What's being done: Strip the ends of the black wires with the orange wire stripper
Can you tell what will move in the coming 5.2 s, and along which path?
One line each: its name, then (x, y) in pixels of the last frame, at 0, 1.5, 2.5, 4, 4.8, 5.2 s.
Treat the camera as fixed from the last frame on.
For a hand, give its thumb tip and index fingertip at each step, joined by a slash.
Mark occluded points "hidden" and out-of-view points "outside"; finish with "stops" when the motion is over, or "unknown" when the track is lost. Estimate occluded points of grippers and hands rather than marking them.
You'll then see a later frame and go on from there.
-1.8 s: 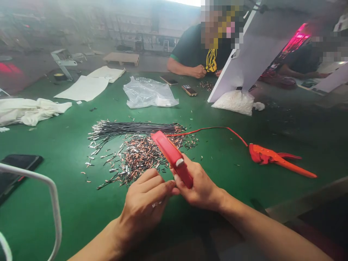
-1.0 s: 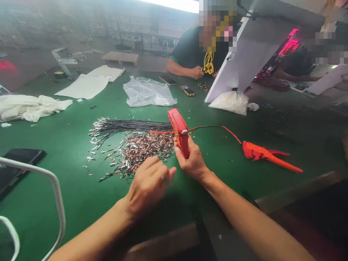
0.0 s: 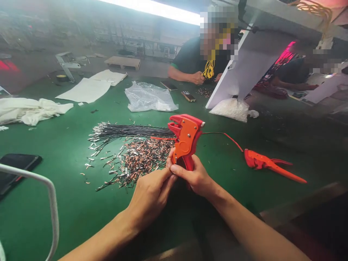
orange wire stripper: (185, 144) (178, 154) (178, 162) (177, 172) (179, 166) (180, 162)
short black wire: hidden (146, 176) (137, 184) hidden (166, 190) (166, 177)
left hand: (173, 177)/(173, 184) (157, 168)/(165, 158) (137, 171)/(139, 170) unknown
right hand: (169, 167)/(171, 162) (183, 185)/(161, 165) (187, 197)/(158, 176) (180, 203)/(167, 198) (180, 180)/(179, 194) (182, 175)/(178, 188)

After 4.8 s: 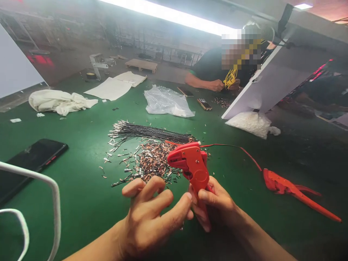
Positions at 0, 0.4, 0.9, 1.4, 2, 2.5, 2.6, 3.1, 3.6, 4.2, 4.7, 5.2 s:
orange wire stripper: (197, 175) (199, 172) (200, 163) (198, 170) (197, 163) (194, 169) (195, 169) (195, 166) (196, 164) (198, 160) stops
short black wire: (186, 199) (186, 185) (181, 197) (190, 208) (197, 215) hidden hidden hidden hidden hidden hidden hidden
left hand: (185, 202)/(190, 199) (179, 194)/(186, 190) (177, 193)/(185, 191) (179, 212)/(193, 200) (189, 207)/(198, 196) (186, 211)/(191, 206) (186, 210)/(191, 206) (177, 182)/(182, 182) (183, 195)/(193, 203) (179, 180)/(182, 186) (171, 171)/(177, 170) (171, 173)/(177, 174)
right hand: (199, 191)/(193, 204) (201, 186)/(193, 199) (203, 175)/(192, 185) (208, 187)/(181, 186) (199, 199)/(181, 173) (207, 213)/(177, 178) (207, 213)/(178, 179) (204, 203)/(186, 179) unknown

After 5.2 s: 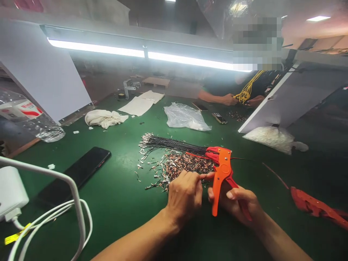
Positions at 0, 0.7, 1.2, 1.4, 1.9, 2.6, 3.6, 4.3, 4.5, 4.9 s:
orange wire stripper: (223, 171) (218, 173) (220, 184) (219, 185) (219, 187) (218, 188) (219, 184) stops
short black wire: hidden hidden (191, 178) (183, 164) (189, 163) (191, 165) (188, 165) (196, 169) stops
left hand: (196, 180)/(202, 182) (200, 177)/(200, 180) (187, 171)/(198, 169) (185, 165)/(190, 160) (191, 160)/(186, 159) (192, 161)/(188, 162) (190, 161)/(183, 160) (191, 170)/(198, 172) (193, 171)/(196, 175) (191, 169)/(194, 174)
right hand: (227, 194)/(207, 174) (226, 199)/(204, 178) (227, 221)/(203, 194) (225, 220)/(206, 198) (225, 222)/(205, 199) (225, 223)/(204, 201) (216, 201)/(216, 208) (225, 208)/(214, 209) stops

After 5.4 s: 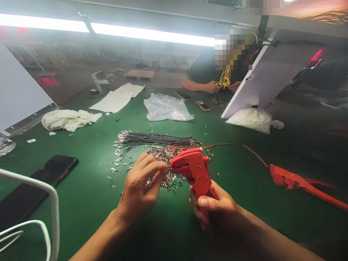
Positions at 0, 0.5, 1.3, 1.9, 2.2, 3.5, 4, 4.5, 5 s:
orange wire stripper: (199, 180) (199, 178) (196, 183) (194, 183) (198, 179) (201, 179) (203, 180) (204, 180) (211, 170)
right hand: (198, 202)/(201, 211) (198, 200)/(201, 210) (199, 209)/(190, 211) (198, 203)/(187, 208) (202, 196)/(189, 202) (206, 197)/(190, 203) (203, 201)/(199, 208) (200, 198)/(202, 210) (216, 182)/(197, 187)

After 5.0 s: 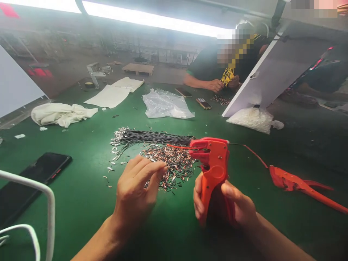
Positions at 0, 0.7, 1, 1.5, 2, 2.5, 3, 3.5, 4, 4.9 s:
orange wire stripper: (215, 173) (206, 181) (203, 183) (204, 185) (204, 183) (200, 183) (210, 182) (194, 195) (186, 207) (186, 207)
short black wire: (167, 166) (169, 165) (172, 166) (173, 168) (173, 169) (169, 165) (168, 167) (161, 162) (177, 176) (185, 182)
left hand: (163, 169)/(169, 169) (162, 169)/(169, 168) (162, 170)/(172, 169) (162, 171)/(174, 172) (162, 171)/(173, 170) (162, 169)/(168, 168) (162, 169)/(167, 170) (157, 166)/(162, 165) (171, 178)/(177, 182) (176, 184)/(177, 198)
right hand: (220, 186)/(198, 191) (214, 201)/(194, 205) (211, 203)/(193, 207) (206, 208)/(197, 213) (205, 204)/(201, 213) (212, 202)/(190, 204) (224, 185)/(196, 212) (198, 199)/(194, 187) (195, 187)/(188, 173) (193, 179)/(191, 183)

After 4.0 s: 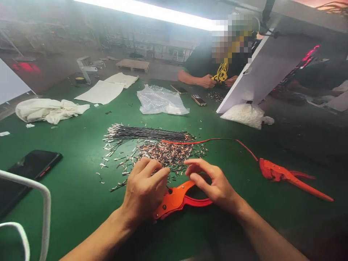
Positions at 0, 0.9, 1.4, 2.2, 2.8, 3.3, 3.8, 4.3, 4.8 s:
orange wire stripper: (178, 199) (178, 199) (178, 199) (185, 166) (185, 162) (184, 162) (188, 168) (191, 172) (189, 173)
short black wire: (170, 170) (179, 176) (170, 169) (152, 158) hidden hidden (161, 165) (175, 169) (175, 173)
left hand: (164, 172)/(170, 176) (169, 178)/(170, 192) (166, 170)/(168, 174) (149, 163)/(151, 160) (163, 175)/(167, 175) (190, 214)/(196, 219) (158, 171)/(161, 167) (169, 176)/(173, 175) (171, 179)/(178, 178)
right hand: (187, 180)/(181, 167) (186, 173)/(184, 177) (184, 165)/(183, 165) (194, 179)/(185, 170) (190, 195)/(175, 169) (197, 200)/(175, 173) (205, 203)/(179, 179) (206, 200)/(182, 187) (196, 184)/(181, 194)

